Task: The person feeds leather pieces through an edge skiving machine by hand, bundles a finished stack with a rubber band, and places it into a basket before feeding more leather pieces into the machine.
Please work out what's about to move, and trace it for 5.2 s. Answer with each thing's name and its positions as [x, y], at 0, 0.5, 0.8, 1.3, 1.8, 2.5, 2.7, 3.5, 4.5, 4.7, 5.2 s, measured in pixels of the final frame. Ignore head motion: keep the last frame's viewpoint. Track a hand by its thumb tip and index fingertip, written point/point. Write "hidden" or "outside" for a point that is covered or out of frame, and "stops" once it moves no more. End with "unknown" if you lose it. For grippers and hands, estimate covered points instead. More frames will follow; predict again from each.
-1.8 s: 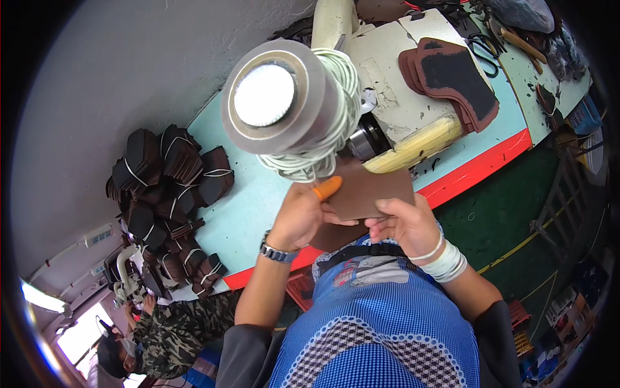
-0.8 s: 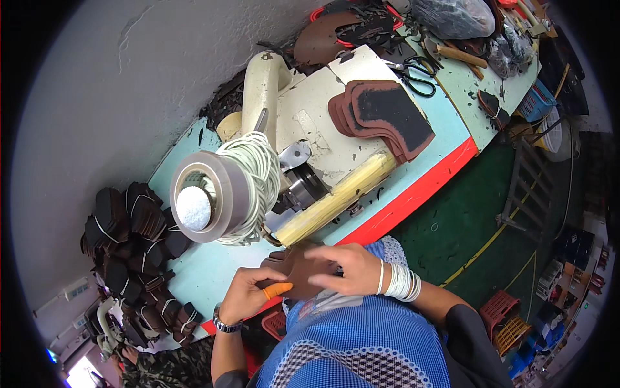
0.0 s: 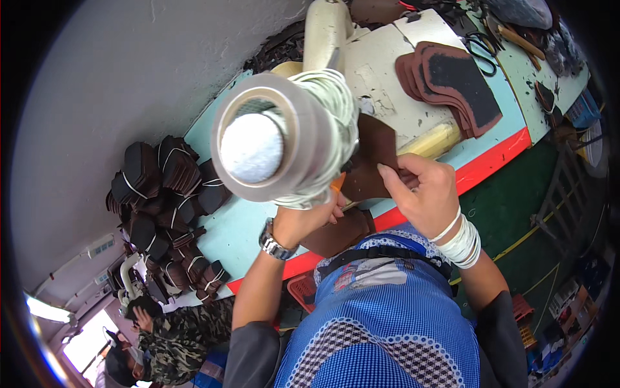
brown leather piece: [368, 160] [363, 200] [376, 197] [453, 99] [460, 85] [460, 85] [460, 85] [460, 85] hidden hidden hidden
brown leather piece: [337, 233] [337, 233] [337, 233] [337, 233] [341, 245] [362, 179] [389, 184] [351, 204] [457, 86] stops
brown leather piece: hidden hidden hidden hidden hidden [333, 230] [333, 230] [333, 230] [348, 219] [310, 206] [391, 206]
left hand: [340, 187]/[338, 201] [322, 191]/[333, 196] [340, 185]/[354, 186] [316, 204]/[315, 210] [323, 249]/[320, 249] [301, 175]/[298, 160] [341, 178]/[335, 191] [322, 174]/[326, 191] [316, 215]/[318, 217] [269, 178]/[275, 154] [337, 197]/[335, 212]
right hand: [390, 172]/[395, 172] [373, 214]/[362, 213] [390, 206]/[376, 206] [467, 140]/[473, 135] [360, 245]/[365, 234] [369, 180]/[373, 185] [402, 190]/[401, 186] [382, 209]/[364, 219] [379, 213]/[374, 220] [345, 210]/[336, 225] [402, 216]/[396, 210]

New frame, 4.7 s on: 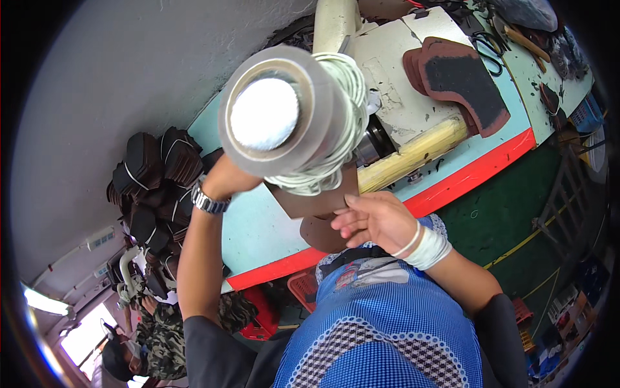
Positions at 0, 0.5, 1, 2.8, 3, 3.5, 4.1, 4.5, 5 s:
brown leather piece: [315, 197] [398, 199] [376, 197] [466, 83] [466, 83] [466, 83] [466, 83] hidden hidden
brown leather piece: [323, 234] [323, 234] [323, 234] [369, 164] [399, 195] [367, 197] [424, 121] [466, 72] [469, 77]
left hand: [273, 169]/[280, 145] [342, 190]/[339, 206] [329, 176]/[341, 185] [317, 170]/[316, 170] [344, 182]/[337, 197] [327, 181]/[341, 189] [318, 190]/[319, 195] [327, 233]/[305, 208] [306, 237]/[307, 228]
right hand: [350, 203]/[340, 219] [408, 211]/[402, 205] [392, 204]/[378, 205] [381, 171]/[390, 184] [414, 205]/[408, 201] [385, 211]/[373, 210] [434, 157]/[439, 150] [457, 112]/[487, 60] [378, 228]/[390, 177]

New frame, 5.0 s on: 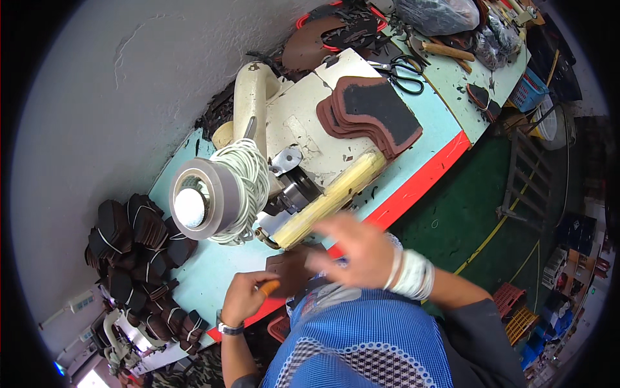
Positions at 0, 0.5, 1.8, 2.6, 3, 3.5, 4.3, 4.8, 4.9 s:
brown leather piece: [291, 272] [263, 240] [303, 229] [382, 114] [382, 114] [382, 114] [382, 114] hidden hidden
brown leather piece: hidden [278, 274] [278, 274] [293, 268] [279, 252] [306, 199] [313, 229] [382, 115] [380, 108]
left hand: [266, 281]/[265, 274] [224, 227]/[229, 206] [272, 224]/[278, 239] [269, 284]/[267, 277] [255, 240]/[261, 236] [281, 218]/[284, 227] [290, 225]/[304, 231] [266, 246]/[265, 251] [289, 275]/[261, 254]
right hand: [315, 262]/[317, 218] [291, 243]/[289, 257] [317, 245]/[312, 250] [351, 234]/[344, 233] [309, 236]/[310, 245] [325, 200]/[335, 203] [339, 225]/[325, 239] [400, 159]/[403, 149] [397, 149]/[402, 130]

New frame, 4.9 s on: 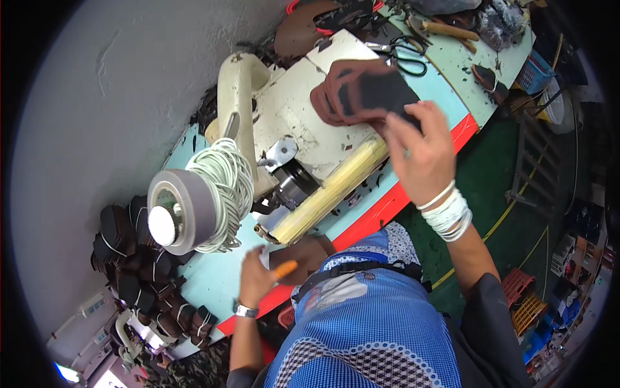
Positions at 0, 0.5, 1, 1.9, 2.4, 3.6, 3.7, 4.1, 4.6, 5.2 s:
brown leather piece: [378, 92] [362, 89] [375, 95] [375, 95] [375, 95] hidden hidden hidden hidden hidden
brown leather piece: [298, 260] [298, 260] [305, 260] [302, 253] [311, 221] [387, 100] stops
brown leather piece: hidden hidden hidden hidden [291, 264] [291, 264] [298, 262] [317, 256] [331, 204] [321, 248]
left hand: [292, 269]/[264, 248] [270, 265]/[256, 252] [288, 263]/[292, 260] [281, 238]/[291, 243] [268, 220]/[259, 215] [281, 279]/[276, 272] [289, 280]/[287, 276] [297, 260]/[302, 263] [295, 223]/[298, 234] [282, 221]/[286, 228]
right hand: [399, 136]/[403, 116] [374, 129]/[386, 84] [321, 247]/[328, 247] [314, 227]/[314, 231] [320, 220]/[313, 235] unknown

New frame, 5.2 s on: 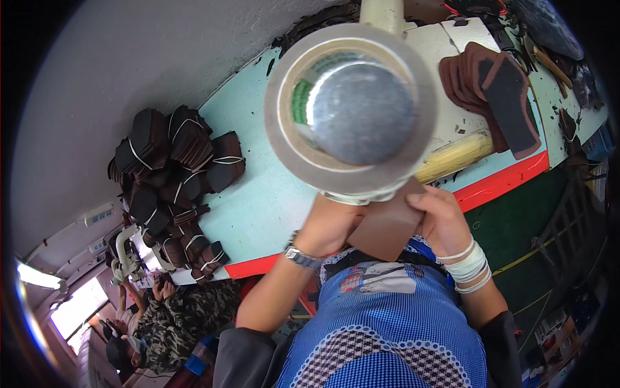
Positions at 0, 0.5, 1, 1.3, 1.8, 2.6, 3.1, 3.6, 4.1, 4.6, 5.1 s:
brown leather piece: [389, 223] [454, 129] [514, 106] [514, 106] [514, 106] [514, 106] hidden hidden hidden hidden hidden
brown leather piece: [361, 227] [361, 227] [365, 235] [363, 208] [391, 221] [423, 133] [518, 108] [518, 108] [518, 108] [518, 108] hidden
brown leather piece: hidden hidden hidden [339, 230] [339, 230] [339, 230] [341, 228] [376, 204] [374, 220] [382, 177] [518, 109]
left hand: [363, 179]/[363, 188] [339, 202]/[327, 199] [342, 239]/[340, 238] [332, 175]/[336, 182] [366, 199]/[374, 207] [327, 184]/[321, 173] [321, 237]/[318, 232] [338, 172]/[342, 182] [359, 195]/[364, 208] [336, 167]/[329, 158] [325, 230]/[303, 211]
right hand: [416, 190]/[401, 199] [473, 159]/[476, 145] [392, 237]/[394, 222] [388, 196]/[384, 206] [408, 196]/[407, 205] [432, 164]/[432, 157] [405, 232]/[405, 211] [398, 177]/[405, 173] [396, 191]/[394, 201] [405, 190]/[403, 210] [485, 179]/[497, 150]

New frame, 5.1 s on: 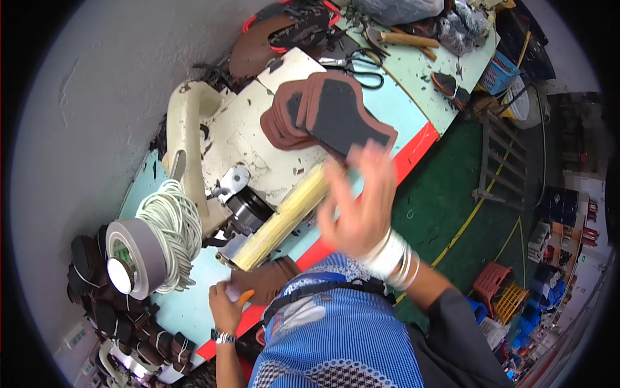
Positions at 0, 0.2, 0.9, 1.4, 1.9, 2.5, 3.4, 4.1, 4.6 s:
brown leather piece: [257, 281] [255, 286] [251, 270] [260, 277] [258, 258] [330, 130] stops
brown leather piece: hidden hidden [258, 288] [258, 288] [258, 288] [258, 288] [274, 224] [271, 256] [352, 117]
left hand: [249, 293]/[225, 284] [232, 301]/[230, 296] [215, 254]/[223, 253] [243, 259]/[254, 262] [234, 241]/[232, 241] [259, 291]/[235, 286] [246, 245]/[253, 257] [236, 239]/[228, 249] [237, 280]/[224, 276]
right hand: [335, 203]/[330, 175] [318, 244]/[311, 241] [262, 242]/[267, 242] [267, 250]/[273, 253] [280, 225]/[272, 244] [339, 180]/[335, 151] [277, 218]/[287, 215] [285, 227]/[271, 249] [366, 153]/[372, 127]

